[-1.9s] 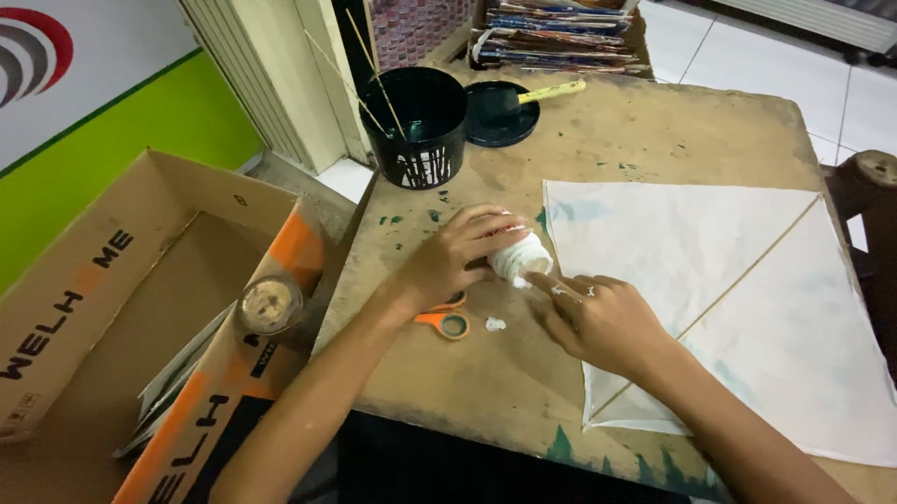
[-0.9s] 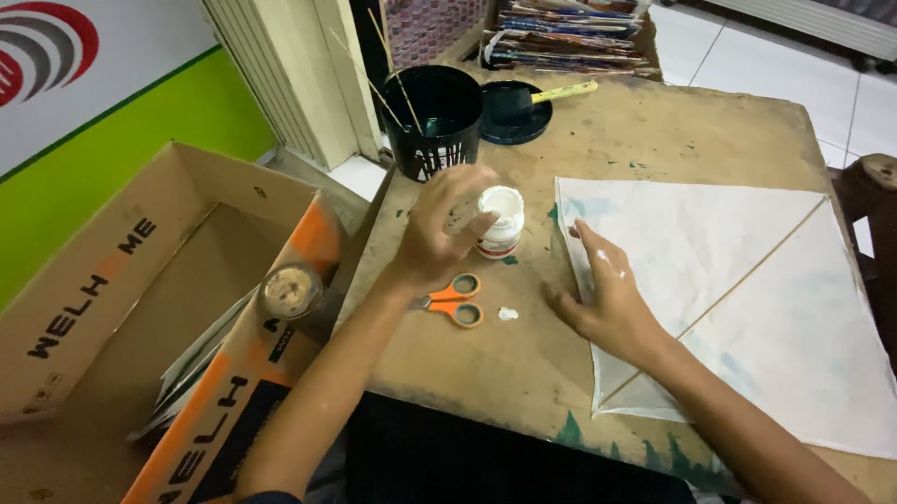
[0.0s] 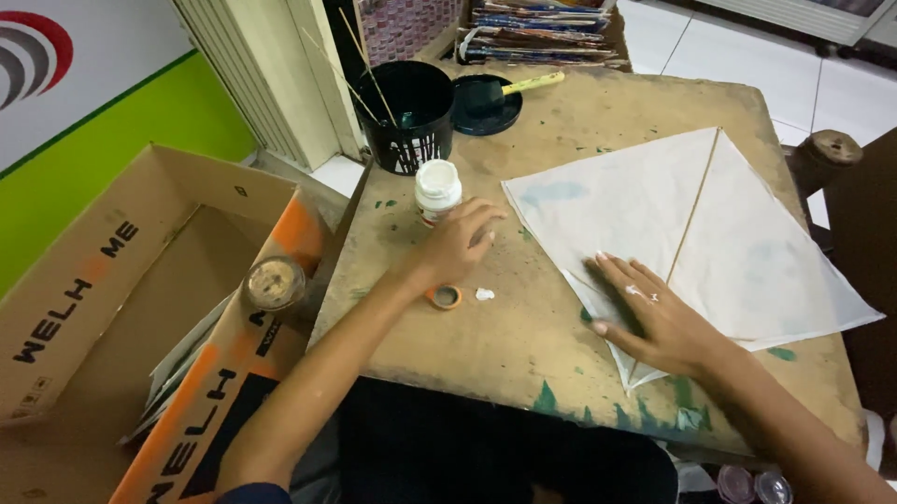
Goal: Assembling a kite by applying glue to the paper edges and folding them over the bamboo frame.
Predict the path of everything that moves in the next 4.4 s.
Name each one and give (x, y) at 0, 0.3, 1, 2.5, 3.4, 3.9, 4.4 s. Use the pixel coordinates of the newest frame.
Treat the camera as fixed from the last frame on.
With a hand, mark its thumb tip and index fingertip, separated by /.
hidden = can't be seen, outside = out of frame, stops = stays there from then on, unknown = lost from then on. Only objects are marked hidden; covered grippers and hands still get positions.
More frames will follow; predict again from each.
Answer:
white paper kite with bamboo frame: (684, 245) (676, 244) (665, 228) (651, 212) (655, 213) (658, 214) (661, 220)
left hand: (490, 238)/(507, 219) (495, 241)/(508, 218) (485, 258)/(502, 226) (477, 249)/(487, 224) (474, 251)/(483, 228) stops
right hand: (599, 332)/(601, 255) (538, 299)/(551, 239) (587, 320)/(574, 264) (493, 268)/(491, 220) (489, 277)/(497, 231) (517, 290)/(524, 233) (502, 295)/(515, 245)

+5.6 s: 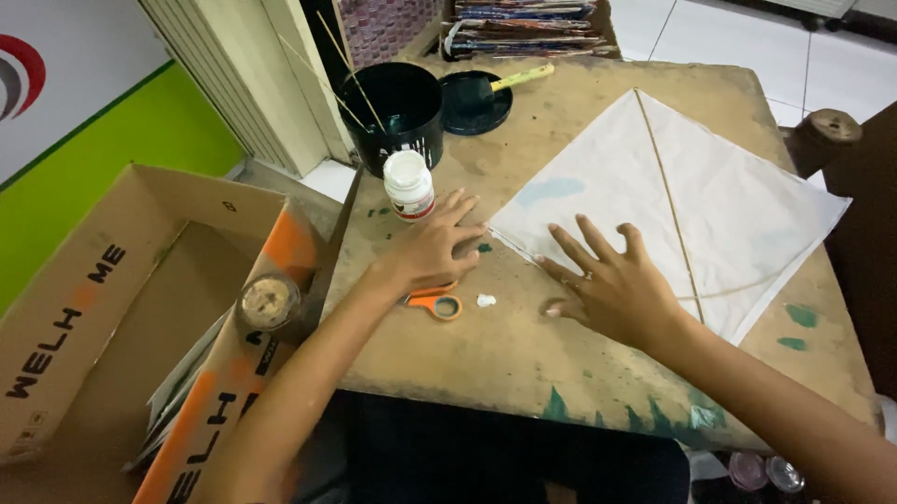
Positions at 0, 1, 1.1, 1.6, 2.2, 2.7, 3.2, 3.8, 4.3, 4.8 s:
left hand: (473, 261)/(480, 237) (482, 260)/(486, 235) (482, 261)/(485, 236) (478, 260)/(480, 239) (479, 258)/(483, 235) (483, 261)/(485, 236) (481, 260)/(483, 236) (490, 248)/(488, 224) (486, 247)/(506, 216) (482, 226)/(504, 214)
right hand: (545, 312)/(548, 264) (587, 325)/(568, 276) (584, 320)/(571, 274) (507, 290)/(508, 243) (571, 322)/(560, 275) (586, 314)/(576, 270) (573, 323)/(556, 278) (587, 288)/(570, 252) (585, 278)/(567, 252) (578, 292)/(562, 259)

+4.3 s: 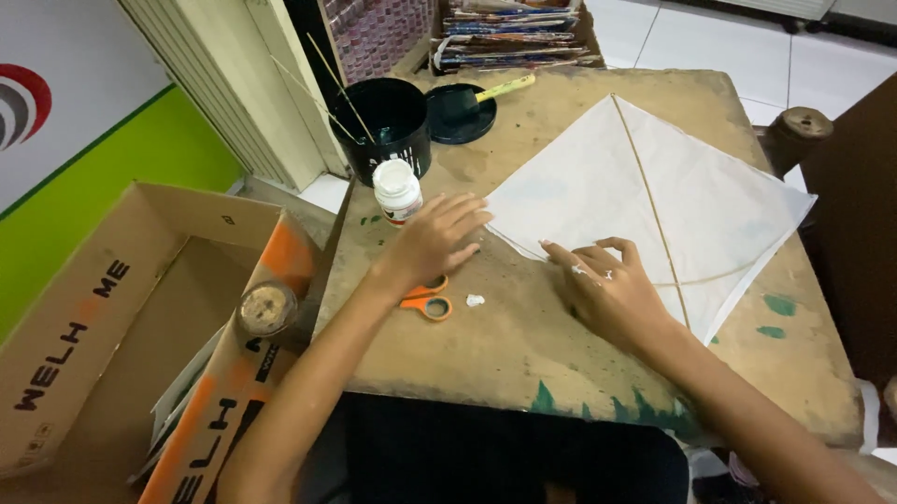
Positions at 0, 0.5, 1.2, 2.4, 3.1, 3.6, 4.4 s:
white paper kite with bamboo frame: (653, 220) (631, 219) (614, 183) (608, 180) stops
left hand: (473, 249)/(490, 219) (469, 229)/(489, 217) (479, 248)/(493, 231) (488, 250)/(505, 226) (511, 272)/(513, 229) (503, 257)/(511, 220) (504, 267)/(518, 235)
right hand: (566, 274)/(546, 250) (561, 288)/(542, 256) (591, 266)/(567, 229) (566, 263)/(563, 212) (559, 266)/(560, 216) (541, 264)/(540, 210) (555, 250)/(549, 207)

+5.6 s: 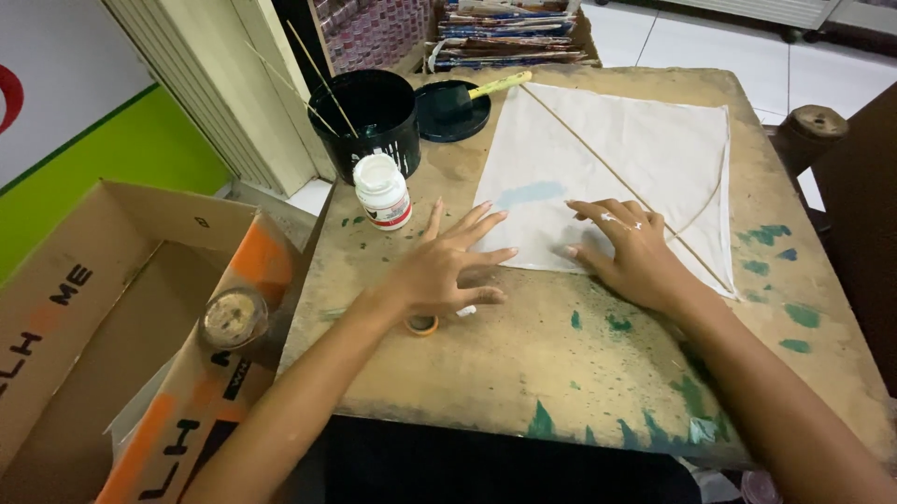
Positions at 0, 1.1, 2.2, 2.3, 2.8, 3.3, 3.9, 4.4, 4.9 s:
white paper kite with bamboo frame: (612, 183) (606, 183) (608, 182) (608, 184) (611, 186) (645, 200) (650, 190) (653, 212) (636, 209)
left hand: (509, 302)/(521, 257) (480, 308)/(478, 265) (478, 276)/(487, 243) (471, 257)/(485, 241) (477, 275)/(490, 247) (493, 271)/(505, 245) (485, 246)/(504, 224) (523, 270)/(545, 281) (561, 311)/(583, 287)
right hand: (569, 251)/(570, 204) (549, 268)/(539, 234) (544, 278)/(538, 236) (546, 279)/(538, 235) (553, 293)/(549, 230) (631, 304)/(620, 225) (636, 272)/(597, 232) (707, 285)/(661, 242) (724, 285)/(681, 230)

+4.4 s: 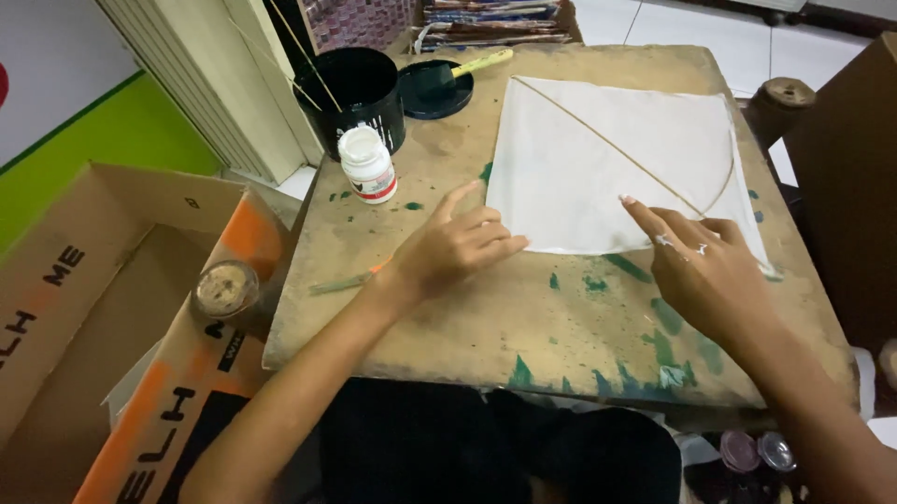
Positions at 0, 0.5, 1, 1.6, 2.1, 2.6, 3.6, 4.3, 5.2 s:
white glue jar: (367, 165) (367, 165) (367, 165) (367, 165) (367, 165) (367, 165) (367, 165) (365, 163) (399, 163)
white paper kite with bamboo frame: (617, 168) (599, 169) (618, 188) (591, 194) (595, 173) (594, 162) (578, 162) stops
left hand: (501, 233)/(521, 241) (537, 270)/(557, 247) (502, 213)/(529, 205) (504, 214)/(514, 240) (516, 224)/(526, 226) (529, 222)/(540, 234) (532, 196)/(540, 178) (349, 169)/(335, 132) (400, 176)/(375, 125)
right hand: (672, 242)/(628, 202) (691, 246)/(650, 194) (725, 262)/(684, 217) (744, 240)/(708, 183) (683, 296)/(705, 208) (692, 281)/(710, 209) (679, 234)/(692, 161) (410, 185)/(389, 135) (443, 170)/(428, 116)

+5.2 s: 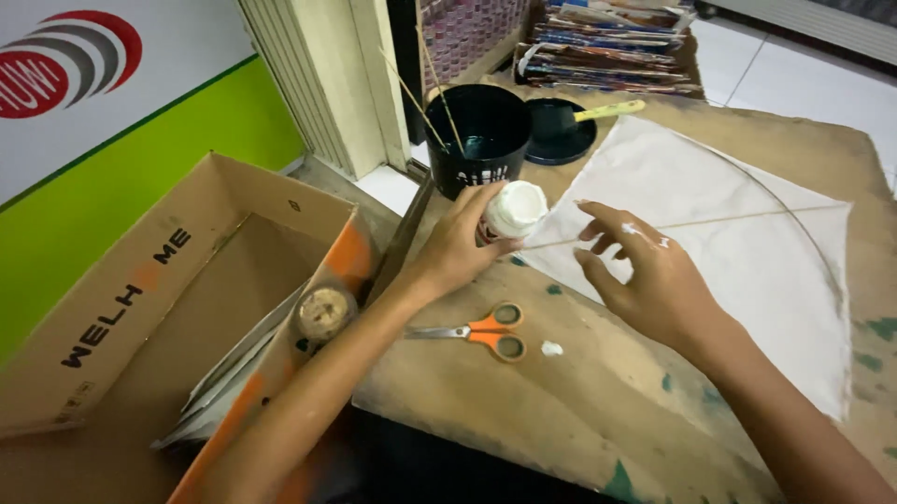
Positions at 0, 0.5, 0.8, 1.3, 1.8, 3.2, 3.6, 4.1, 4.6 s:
white glue jar: (510, 216) (605, 276) (585, 273) (589, 279) (592, 282) (590, 278) (568, 272) (514, 259) (514, 259)
left hand: (525, 246)/(506, 185) (601, 316)/(617, 247) (578, 304)/(595, 252) (578, 308)/(598, 262) (581, 318)/(604, 258) (580, 312)/(597, 249) (568, 319)/(574, 244) (533, 260)/(500, 160) (713, 326)/(687, 270)
right hand: (584, 261)/(581, 202) (670, 332)/(668, 279) (639, 355)/(625, 307) (625, 355)/(606, 307) (624, 350)/(611, 299) (628, 345)/(619, 297) (628, 347)/(619, 298) (643, 333)/(635, 282) (810, 336)/(830, 275)

